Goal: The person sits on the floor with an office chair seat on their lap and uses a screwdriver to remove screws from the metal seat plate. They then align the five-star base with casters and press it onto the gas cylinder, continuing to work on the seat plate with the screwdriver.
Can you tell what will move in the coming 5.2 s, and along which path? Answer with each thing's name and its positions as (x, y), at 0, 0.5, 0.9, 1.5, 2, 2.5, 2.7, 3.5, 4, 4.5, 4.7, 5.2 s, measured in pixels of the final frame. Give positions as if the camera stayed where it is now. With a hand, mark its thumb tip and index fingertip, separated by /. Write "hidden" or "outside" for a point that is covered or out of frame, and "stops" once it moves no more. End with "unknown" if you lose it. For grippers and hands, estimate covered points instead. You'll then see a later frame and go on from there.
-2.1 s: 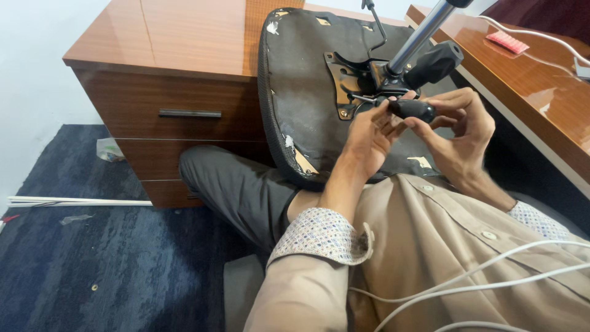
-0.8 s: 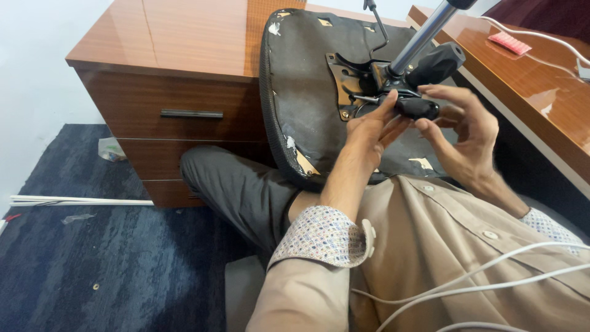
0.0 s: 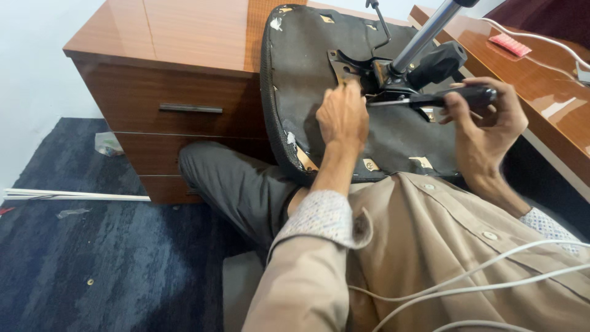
black-handled screwdriver: (435, 99) (438, 101) (458, 91) (451, 104) (499, 86) (570, 67) outside outside outside outside outside outside
black office chair seat with metal plate and gas cylinder: (365, 90) (365, 90) (365, 90) (381, 101) (412, 100) (464, 97) (484, 98) (574, 91) (544, 101) (525, 86) (530, 94) (525, 97)
small metal screw: hidden hidden hidden (297, 91) (333, 91) (391, 94) (404, 100) (432, 127) (408, 187) (432, 176) (439, 183) (436, 186)
left hand: (365, 92)/(357, 95) (368, 97)/(374, 85) (357, 88)/(359, 81) (297, 92)/(299, 94) (338, 94)/(337, 96) (400, 99)/(393, 100) (412, 104)/(405, 106) (445, 133)/(434, 128) (422, 188)/(418, 189) (444, 174)/(439, 179) (452, 184)/(448, 187) (449, 188)/(444, 193)
right hand: (450, 91)/(466, 83) (452, 88)/(470, 74) (439, 69)/(453, 59) (402, 95)/(425, 76) (440, 84)/(459, 52) (492, 78)/(509, 42) (517, 86)/(531, 45) outside (581, 79)/outside (539, 86)/(561, 81) (552, 92)/(579, 53) outside

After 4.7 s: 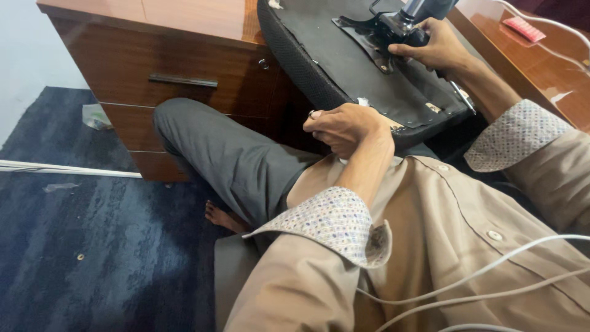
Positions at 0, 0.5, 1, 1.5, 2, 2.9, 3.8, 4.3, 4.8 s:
black-handled screwdriver: (449, 79) (461, 69) (449, 94) (440, 99) (459, 91) (451, 90) (498, 61) (495, 59) (509, 57)
black office chair seat with metal plate and gas cylinder: (376, 48) (387, 54) (384, 61) (380, 63) (374, 44) (380, 57) stops
small metal screw: (313, 113) (315, 118) (310, 122) (304, 129) (312, 106) hidden (426, 80) (446, 125) (437, 138)
left hand: (318, 113)/(323, 119) (320, 118)/(324, 126) (314, 121)/(319, 129) (307, 128)/(313, 138) (317, 107)/(320, 120) (350, 127)/(358, 137) (422, 83)/(424, 73) (442, 130)/(446, 122) (435, 143)/(436, 134)
right hand: (349, 38)/(380, 14) (445, 4)/outside (469, 48)/(464, 30) (461, 50)/(462, 26) (457, 42)/(463, 29) (433, 112)/(431, 102) (538, 23)/(524, 17) (505, 48)/outside (526, 45)/outside

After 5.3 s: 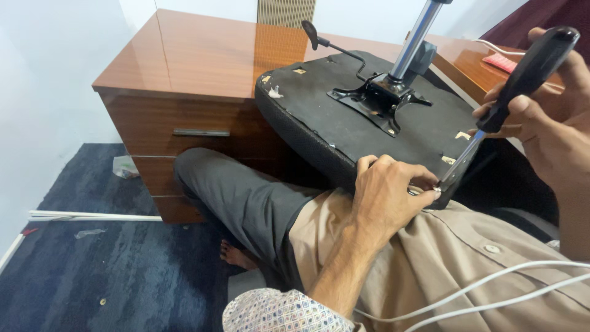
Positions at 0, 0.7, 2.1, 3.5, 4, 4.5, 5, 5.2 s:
black-handled screwdriver: (498, 113) (495, 119) (488, 116) (489, 125) (484, 122) (497, 127) (490, 129) (491, 127)
left hand: (438, 193)/(435, 182) (452, 194)/(438, 179) (480, 148)/(468, 139) (484, 161)/(465, 149) (463, 152)/(460, 155) (470, 157)/(467, 149) (482, 161)/(462, 152) (470, 156)/(465, 149)
right hand: (513, 99)/(534, 46) (493, 115)/(507, 60) (471, 123)/(485, 89) (480, 134)/(486, 115) (498, 125)/(481, 89) (488, 134)/(478, 113) (478, 139)/(486, 117) (504, 128)/(488, 95)

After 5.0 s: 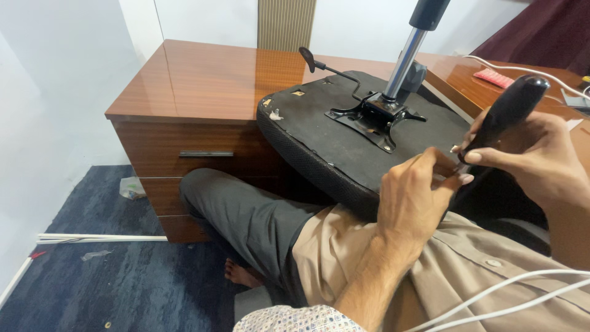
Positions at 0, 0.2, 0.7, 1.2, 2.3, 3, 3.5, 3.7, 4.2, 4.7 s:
black-handled screwdriver: (478, 146) (477, 145) (481, 148) (480, 148) (476, 145) (474, 146) (472, 145) (466, 144) (462, 140) (462, 142)
left hand: (471, 177)/(452, 169) (459, 173)/(454, 166) (467, 179)/(457, 173) (473, 182)/(453, 172) (454, 177)/(456, 171) (454, 179)/(454, 176) (451, 172)/(453, 168) (461, 178)/(451, 169) (446, 170)/(452, 170) (448, 171)/(446, 169)
right hand: (468, 155)/(473, 134) (490, 146)/(473, 114) (469, 154)/(470, 138) (472, 155)/(478, 135) (487, 152)/(473, 120) (482, 149)/(470, 121) (483, 145)/(461, 111) (471, 149)/(463, 117) (486, 131)/(459, 102) (463, 135)/(445, 121)

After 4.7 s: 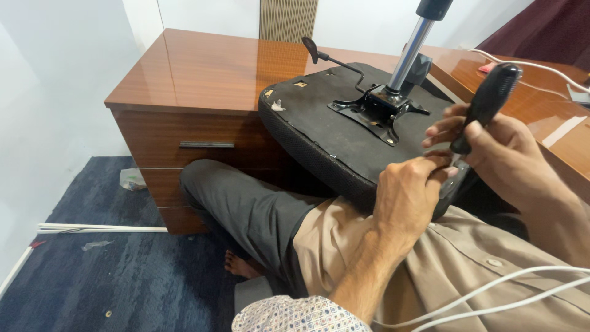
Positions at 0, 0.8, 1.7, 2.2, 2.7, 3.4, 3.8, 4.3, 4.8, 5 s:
black-handled screwdriver: (466, 138) (452, 137) (461, 137) (458, 137) (461, 139) (467, 142) (463, 143) (462, 141) (460, 146) (459, 145)
right hand: (467, 132)/(449, 117) (474, 124)/(447, 105) (461, 144)/(454, 126) (472, 132)/(453, 113) (451, 150)/(456, 136) (456, 154)/(463, 135) (475, 141)/(454, 116) (456, 153)/(457, 126) (464, 152)/(452, 126) (459, 154)/(456, 130)

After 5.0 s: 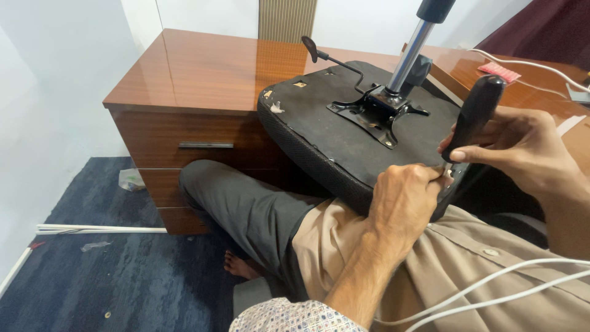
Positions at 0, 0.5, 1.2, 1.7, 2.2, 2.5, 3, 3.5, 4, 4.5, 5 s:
black-handled screwdriver: (458, 145) (456, 140) (460, 128) (427, 126) (400, 110) (401, 103) (404, 94) (402, 104) (403, 103) stops
left hand: (444, 176)/(447, 175) (449, 176)/(444, 176) (388, 156)/(388, 145) (360, 154)/(326, 129) (398, 126)/(388, 109) (439, 126)/(420, 91) (421, 98)/(417, 72) (425, 109)/(413, 88) (428, 111)/(417, 83) (426, 112)/(417, 87) (426, 111)/(423, 85)
right hand: (459, 154)/(456, 130) (453, 150)/(457, 122) (470, 129)/(471, 117) (440, 127)/(442, 115) (406, 118)/(409, 96) (384, 112)/(392, 89) (396, 99)/(419, 59) (385, 106)/(407, 90) (389, 105)/(408, 85) (398, 109)/(416, 85) (402, 115)/(426, 83)

